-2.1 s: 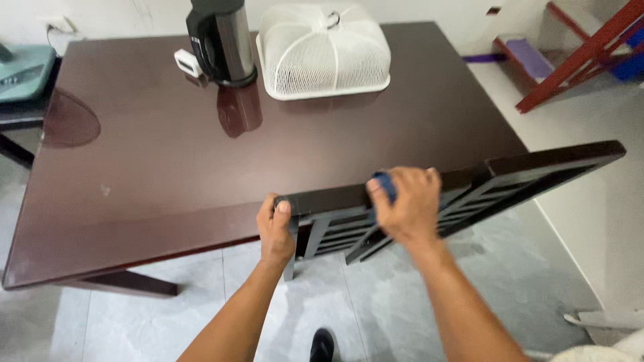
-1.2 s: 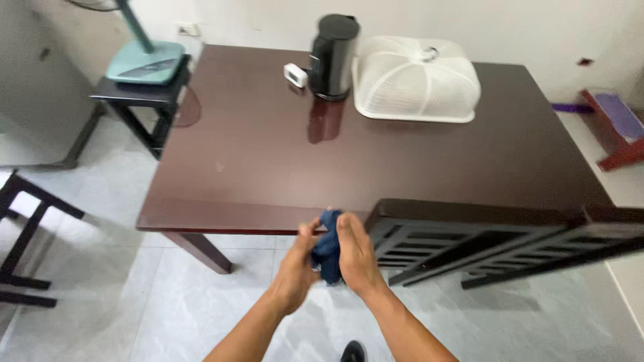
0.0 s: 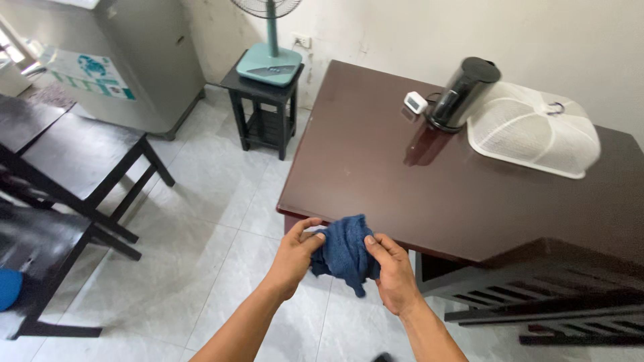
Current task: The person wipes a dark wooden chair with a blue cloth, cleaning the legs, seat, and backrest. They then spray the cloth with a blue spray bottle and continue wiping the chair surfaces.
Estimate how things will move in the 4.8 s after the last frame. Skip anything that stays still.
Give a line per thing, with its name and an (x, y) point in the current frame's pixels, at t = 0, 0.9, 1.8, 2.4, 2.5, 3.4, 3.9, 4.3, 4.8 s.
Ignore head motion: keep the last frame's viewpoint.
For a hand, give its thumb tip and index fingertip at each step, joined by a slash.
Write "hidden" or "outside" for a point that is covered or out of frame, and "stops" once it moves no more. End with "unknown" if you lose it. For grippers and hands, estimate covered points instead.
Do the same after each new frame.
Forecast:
blue cloth: (345, 251) (225, 228) outside outside outside outside outside outside outside
blue spray bottle: (7, 289) (7, 289) (7, 289) (7, 289) (7, 289) (7, 289) (7, 289) (7, 289) (3, 266)
left hand: (322, 232)/(324, 223) (173, 229)/(189, 227) outside outside outside outside outside outside (17, 274)/outside
right hand: (369, 236)/(359, 244) (238, 185)/(239, 191) outside outside outside outside outside outside outside

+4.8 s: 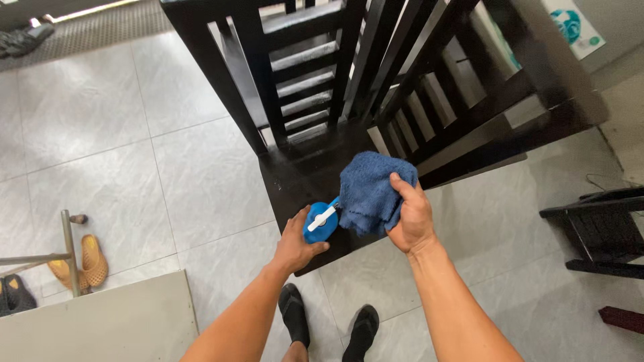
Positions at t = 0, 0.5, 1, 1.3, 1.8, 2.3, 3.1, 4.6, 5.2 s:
blue cloth: (374, 191) (398, 188) (404, 179) (398, 181) (402, 185) (406, 187) (448, 206) (533, 191) (541, 221)
blue spray bottle: (321, 221) (328, 219) (326, 265) (322, 271) (317, 281) (315, 285) (352, 255) (465, 169) (476, 185)
left hand: (326, 248)/(306, 206) (333, 209)/(329, 192) (344, 238)/(358, 203) (352, 239)/(364, 206) (352, 247)/(367, 218) (353, 250)/(370, 222) (409, 256)/(411, 222) (463, 168)/(452, 151) (548, 222)/(510, 191)
right hand: (395, 174)/(382, 162) (422, 174)/(408, 161) (436, 161)/(415, 145) (432, 156)/(402, 143) (437, 158)/(410, 147) (444, 161)/(412, 149) (492, 189)/(463, 175) (564, 177)/(537, 169) (570, 217)/(534, 206)

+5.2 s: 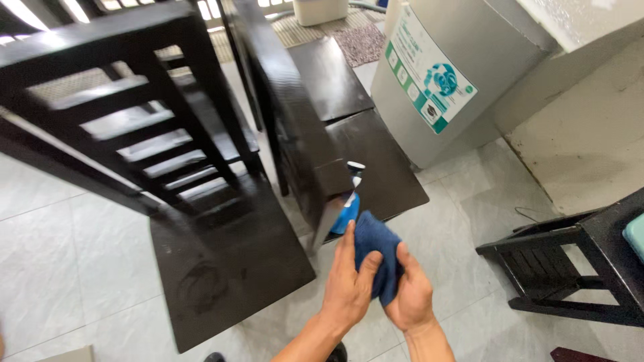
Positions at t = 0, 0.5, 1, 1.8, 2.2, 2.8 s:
blue cloth: (377, 253) (214, 275) (7, 168) outside outside (82, 62)
left hand: (375, 255)/(350, 225) (185, 244)/(212, 237) outside outside outside outside
right hand: (405, 247)/(375, 238) (236, 260)/(226, 237) (31, 130)/(8, 113) outside outside (37, 85)/(73, 55)

